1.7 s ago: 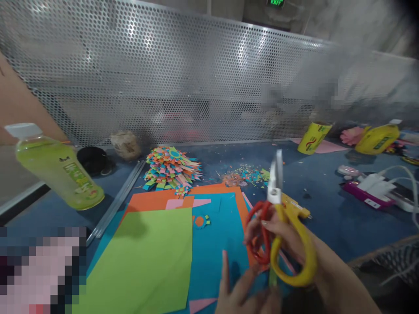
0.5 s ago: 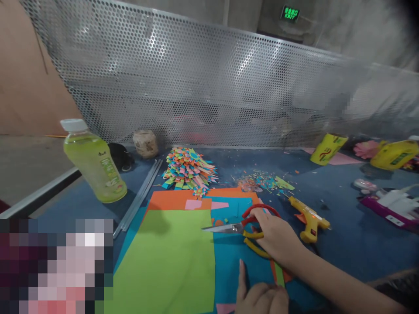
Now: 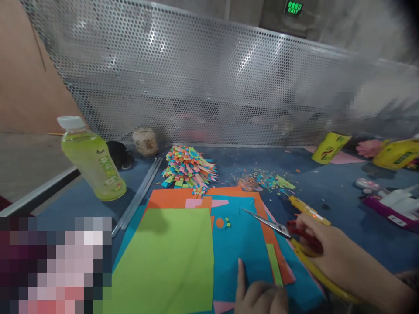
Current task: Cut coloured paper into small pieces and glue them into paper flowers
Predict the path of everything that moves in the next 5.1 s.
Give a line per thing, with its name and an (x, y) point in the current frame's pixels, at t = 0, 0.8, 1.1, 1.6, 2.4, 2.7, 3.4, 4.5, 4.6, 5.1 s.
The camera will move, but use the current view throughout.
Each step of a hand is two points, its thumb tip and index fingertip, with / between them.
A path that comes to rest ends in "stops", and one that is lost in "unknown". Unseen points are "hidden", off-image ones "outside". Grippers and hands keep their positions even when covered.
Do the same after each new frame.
red and yellow handled scissors: (295, 237) (262, 215) (261, 208) (244, 201) (244, 205) (245, 202) (264, 184) (247, 208) stops
narrow green paper strip: (274, 265) outside outside outside outside outside (295, 313) outside outside (318, 313)
left hand: (278, 290)/(287, 293) (279, 307)/(285, 312) (283, 308)/(287, 312) (279, 309)/(287, 307) (273, 297)/(287, 307) (270, 295)/(285, 304) (270, 286)/(279, 289) (271, 285)/(282, 285) stops
right hand: (295, 245)/(299, 242) (256, 220)/(259, 209) (254, 210)/(258, 202) (250, 202)/(249, 196) (247, 207)/(243, 199) (244, 203)/(242, 197) (263, 187)/(262, 180) (251, 211)/(250, 202) stops

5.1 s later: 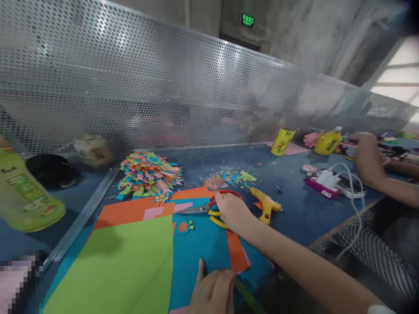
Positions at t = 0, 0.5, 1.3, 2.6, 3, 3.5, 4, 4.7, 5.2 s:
narrow green paper strip: (247, 296) (221, 280) (181, 255) stops
stack of teal and coloured paper sheets: (194, 250) (194, 250) (194, 250) (200, 247) stops
dark red paper sheet: hidden hidden hidden (235, 268) (244, 260) (242, 263) (241, 260) (244, 260) (250, 258)
right hand: (215, 211)/(216, 203) (213, 204)/(212, 196) (216, 202)/(211, 194) (247, 249)/(255, 256) (251, 250)/(261, 255) (257, 249)/(251, 253) (245, 249)/(251, 255) (251, 258)/(253, 252) (261, 258)/(249, 251)

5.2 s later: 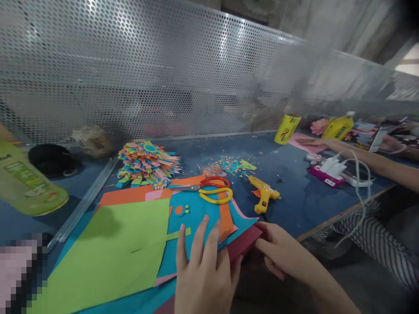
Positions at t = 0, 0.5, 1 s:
left hand: (238, 251)/(231, 247) (228, 244)/(227, 243) (233, 252)/(229, 254)
right hand: (253, 243)/(242, 236) (245, 244)/(246, 245) (248, 238)/(253, 243)

